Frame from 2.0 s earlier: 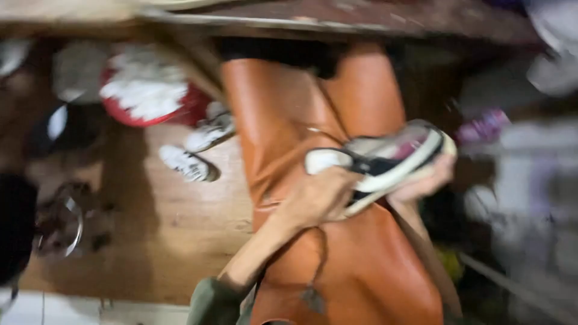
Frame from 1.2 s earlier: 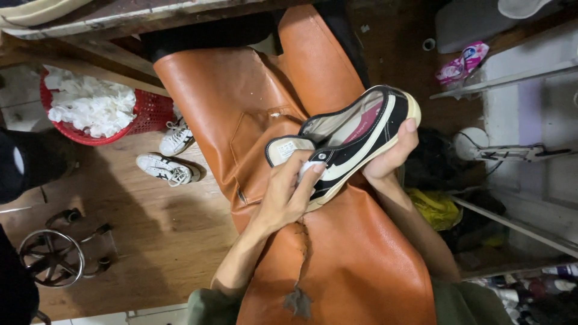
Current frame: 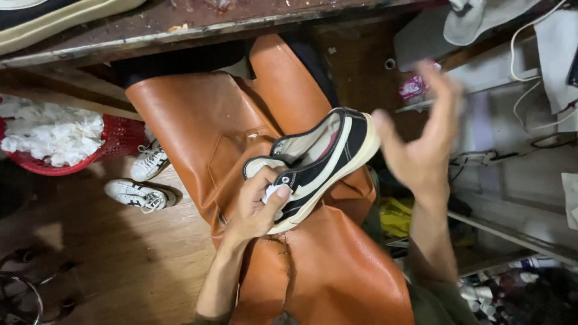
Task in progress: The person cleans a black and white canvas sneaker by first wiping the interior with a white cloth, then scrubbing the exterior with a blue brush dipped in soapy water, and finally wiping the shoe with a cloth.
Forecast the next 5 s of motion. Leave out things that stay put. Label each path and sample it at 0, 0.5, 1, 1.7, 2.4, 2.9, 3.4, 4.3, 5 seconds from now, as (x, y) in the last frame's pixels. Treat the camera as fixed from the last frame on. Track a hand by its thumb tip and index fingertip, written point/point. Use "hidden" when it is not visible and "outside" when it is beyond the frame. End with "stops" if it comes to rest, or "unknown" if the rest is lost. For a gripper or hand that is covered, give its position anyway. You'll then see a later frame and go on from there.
black and white canvas sneaker: (316, 167) (315, 165) (308, 163) (305, 163) (308, 163) (308, 162) (308, 160) (312, 156) (311, 156)
left hand: (284, 186)/(279, 194) (280, 184)/(276, 191) (278, 187)/(276, 194) (280, 192)/(281, 195) (283, 191)/(285, 194) (285, 193)/(283, 196) (279, 193)/(280, 195) (281, 188)/(276, 171) (295, 204)/(263, 164)
right hand: (379, 111)/(423, 66) (332, 127)/(363, 82) (327, 132)/(338, 94) (310, 166)/(358, 85) (323, 173)/(361, 86) (311, 166)/(375, 86) (331, 179)/(368, 99) (321, 145)/(353, 102) (321, 147)/(351, 103)

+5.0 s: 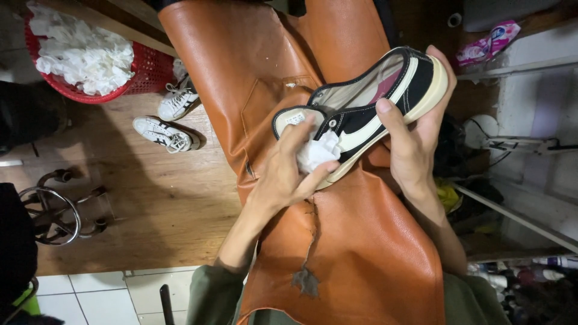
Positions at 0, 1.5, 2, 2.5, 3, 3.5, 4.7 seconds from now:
black and white canvas sneaker: (367, 114) (365, 120) (358, 119) (346, 119) (345, 124) (354, 125) (325, 180)
crumpled white cloth: (319, 152) (340, 123) (332, 132) (319, 128) (310, 123) (322, 146) (245, 121)
left hand: (335, 165)/(308, 116) (329, 110)/(320, 144) (327, 130)/(316, 150) (307, 118)/(302, 152) (300, 112)/(290, 144) (312, 139)/(302, 161) (233, 112)/(223, 73)
right hand: (382, 104)/(433, 53) (375, 112)/(427, 54) (382, 103)/(428, 55) (372, 107)/(421, 49) (381, 107)/(424, 62) (446, 92)/(423, 73) (428, 123)/(421, 85)

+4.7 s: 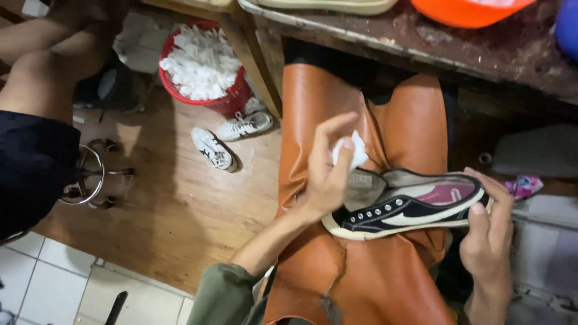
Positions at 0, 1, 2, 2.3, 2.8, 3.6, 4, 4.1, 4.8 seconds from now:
black and white canvas sneaker: (406, 206) (393, 194) stops
crumpled white cloth: (350, 150) (452, 214) (485, 244) (484, 241) (482, 248) (485, 254) (506, 260) (491, 258) (512, 254)
left hand: (347, 141)/(350, 115) (464, 196)/(479, 164) (463, 262)/(511, 211) (465, 277)/(516, 243) (461, 272)/(506, 201) (472, 268)/(495, 228) (465, 273)/(491, 175) (467, 279)/(494, 187) (451, 309)/(491, 233)
right hand: (479, 204)/(477, 177) (418, 226)/(475, 207) (463, 237)/(467, 210) (487, 222)/(474, 219) (484, 252)/(469, 249) (467, 231)/(470, 241) (509, 264)/(509, 245) (477, 258)/(486, 232) (507, 237)/(504, 212)

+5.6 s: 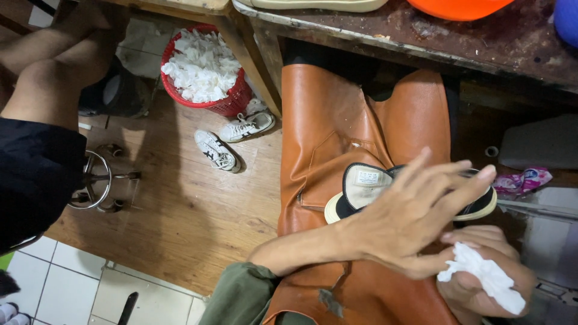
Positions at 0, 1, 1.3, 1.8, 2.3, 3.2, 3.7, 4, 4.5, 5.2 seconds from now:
crumpled white cloth: (483, 275) (461, 226) (458, 224) (445, 229) (454, 235) (438, 238) (417, 226) (419, 226) (418, 225) (323, 167)
left hand: (457, 247)/(483, 181) (462, 228)/(475, 157) (467, 238)/(486, 170) (447, 212)/(483, 182) (455, 241)/(478, 166) (436, 252)/(465, 200) (441, 245)/(432, 194) (438, 250)/(426, 192) (419, 225)/(436, 202) (319, 171)/(321, 141)
right hand: (466, 276)/(471, 247) (471, 224)/(473, 194) (476, 234)/(493, 222) (440, 230)/(472, 221) (457, 229)/(470, 218) (435, 230)/(438, 217) (432, 238)/(418, 203) (433, 241)/(421, 209) (431, 217)/(420, 212) (461, 193)/(487, 169)

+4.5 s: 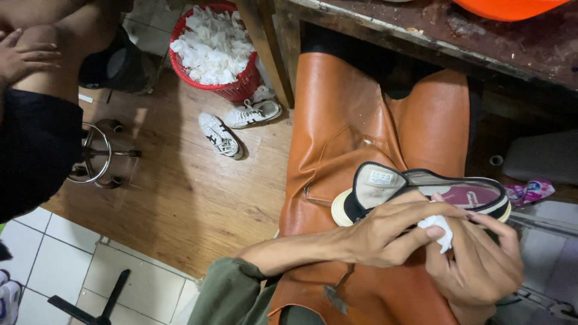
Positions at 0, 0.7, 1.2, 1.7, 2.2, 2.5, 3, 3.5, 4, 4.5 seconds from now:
black and white canvas sneaker: (421, 191) (421, 191) (408, 207) (409, 206) (421, 198) (441, 195) (477, 206) (459, 182) (459, 179) (444, 179)
crumpled white cloth: (437, 230) (340, 162) (285, 148) (217, 129) hidden hidden hidden hidden hidden hidden
left hand: (438, 231)/(458, 209) (335, 166)/(340, 135) (288, 151)/(287, 133) (224, 139)/(212, 129) (251, 83)/(232, 64) (326, 130)/(324, 109) (390, 200)/(392, 190) (367, 160)/(353, 165) (394, 171)/(385, 174) (404, 203)/(427, 207)
right hand: (452, 224)/(439, 217) (481, 201)/(512, 179) (458, 197)/(482, 175) (457, 196)/(473, 177) (463, 197)/(484, 172) (474, 202)/(504, 175) (481, 237)/(521, 198) (488, 211)/(511, 204) (393, 218)/(410, 201) (394, 225)/(423, 202)

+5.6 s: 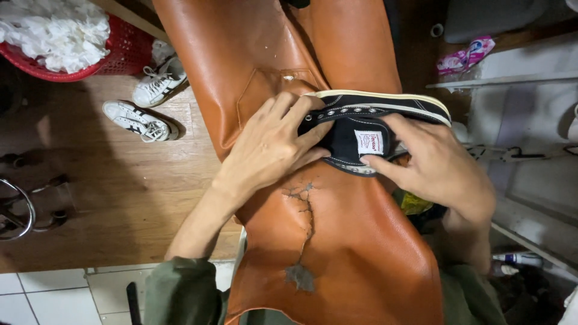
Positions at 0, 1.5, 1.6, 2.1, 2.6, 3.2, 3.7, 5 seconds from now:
black and white canvas sneaker: (366, 129) (364, 122) (362, 121) (362, 122) (357, 108) (358, 97) (379, 109) (362, 91)
left hand: (328, 150)/(329, 119) (305, 133)/(312, 112) (296, 137)/(306, 110) (261, 130)/(289, 93) (247, 49)/(299, 53) (326, 117)/(327, 68) (314, 145)/(369, 114) (400, 96)/(358, 131)
right hand: (369, 162)/(383, 135) (399, 146)/(397, 135) (419, 130)/(421, 121) (410, 137)/(432, 78) (417, 38)/(439, 81) (430, 10)/(440, 59) (445, 19)/(426, 11) outside

